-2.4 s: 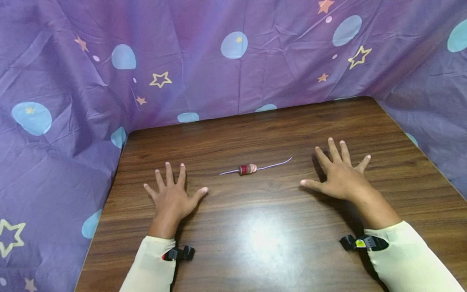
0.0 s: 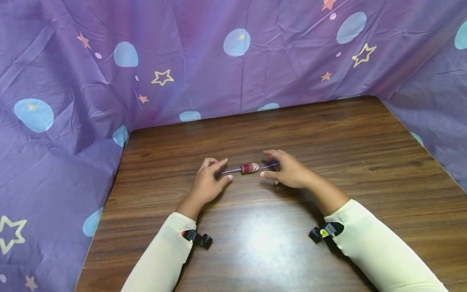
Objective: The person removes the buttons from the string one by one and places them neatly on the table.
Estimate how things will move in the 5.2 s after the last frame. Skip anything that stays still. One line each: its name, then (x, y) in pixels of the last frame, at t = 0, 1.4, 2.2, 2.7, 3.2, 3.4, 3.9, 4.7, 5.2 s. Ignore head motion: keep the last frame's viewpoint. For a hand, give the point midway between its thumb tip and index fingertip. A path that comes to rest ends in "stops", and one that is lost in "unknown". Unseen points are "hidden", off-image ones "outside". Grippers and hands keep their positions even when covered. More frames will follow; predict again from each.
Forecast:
purple string with stacked buttons: (250, 168) (250, 168) (250, 168) (250, 167) (250, 167) (250, 166) (250, 166) (255, 163) (258, 162)
left hand: (237, 167) (246, 169) (245, 170) (246, 168) (246, 167) (247, 167) (247, 166) (246, 162) (245, 162)
right hand: (268, 162) (265, 168) (267, 168) (266, 163) (263, 162) (263, 162) (262, 164) (264, 165) (259, 162)

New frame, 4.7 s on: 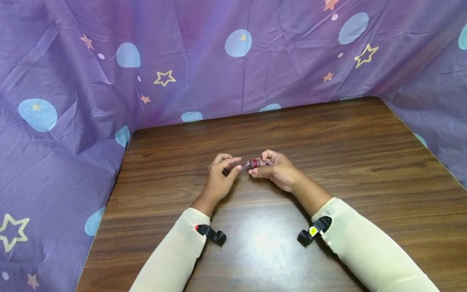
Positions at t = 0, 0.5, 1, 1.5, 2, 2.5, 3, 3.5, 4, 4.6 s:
right hand: (265, 166) (260, 163) (258, 165) (258, 169) stops

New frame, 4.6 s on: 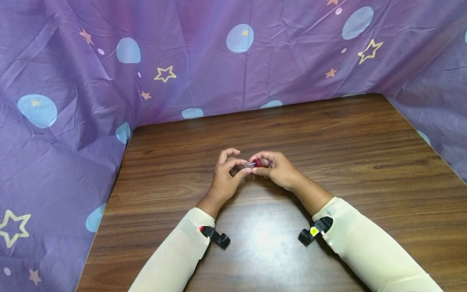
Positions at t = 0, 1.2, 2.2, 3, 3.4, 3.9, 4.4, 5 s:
purple string with stacked buttons: (260, 163) (263, 161) (265, 159) (269, 160) (263, 159) stops
translucent gray button: (249, 165) (248, 165) (246, 164) (239, 161) (235, 159) (231, 157) stops
left hand: (255, 166) (255, 166) (254, 164) (246, 161) (244, 160) (239, 156) stops
right hand: (257, 167) (259, 163) (262, 163) (264, 162) (265, 156) stops

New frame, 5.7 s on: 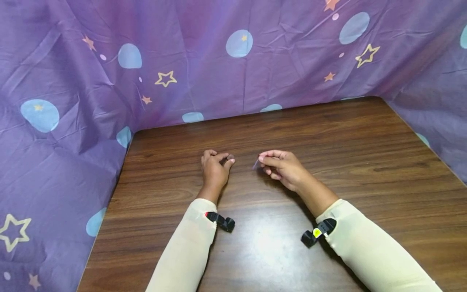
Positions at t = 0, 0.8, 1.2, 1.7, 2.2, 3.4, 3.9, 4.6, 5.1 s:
purple string with stacked buttons: (260, 159) (262, 159) (260, 161) (259, 162) (258, 164) (255, 177) (253, 180) (257, 177) (260, 174)
left hand: (238, 156) (237, 155) (238, 156) (243, 159) (248, 167) (256, 180) (256, 181) (254, 180) (254, 178)
right hand: (266, 158) (263, 161) (262, 163) (262, 162) (261, 164) (259, 178) (257, 181) (258, 179) (260, 177)

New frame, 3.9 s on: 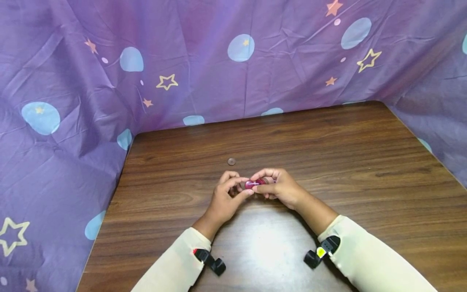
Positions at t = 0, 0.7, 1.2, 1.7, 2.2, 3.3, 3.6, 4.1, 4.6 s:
purple string with stacked buttons: (254, 184) (258, 181) (261, 178) (264, 176) (269, 174) (274, 169) (276, 169) (275, 168) (273, 166)
dark red button: (248, 185) (248, 183) (246, 182) (246, 181) (246, 179) (245, 176) (242, 171) (244, 168) (243, 164)
left hand: (257, 185) (255, 184) (254, 182) (254, 181) (254, 179) (252, 177) (250, 171) (251, 169) (251, 164)
right hand: (258, 185) (259, 182) (261, 181) (263, 178) (268, 176) (274, 171) (274, 170) (274, 169) (275, 164)

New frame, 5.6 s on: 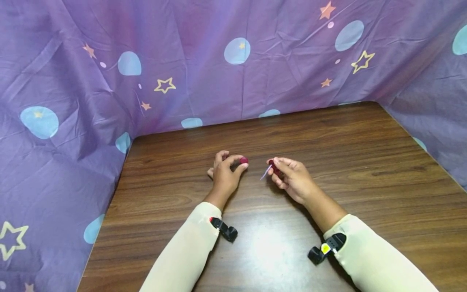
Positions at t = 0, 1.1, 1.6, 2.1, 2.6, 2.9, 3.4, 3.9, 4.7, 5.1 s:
left hand: (252, 160) (254, 159) (255, 159) (254, 159) (255, 159) (255, 159) (252, 159) (251, 161) (254, 167) (257, 169)
right hand: (277, 161) (274, 167) (273, 166) (273, 166) (274, 166) (273, 167) (275, 167) (274, 168) (271, 167) (269, 170)

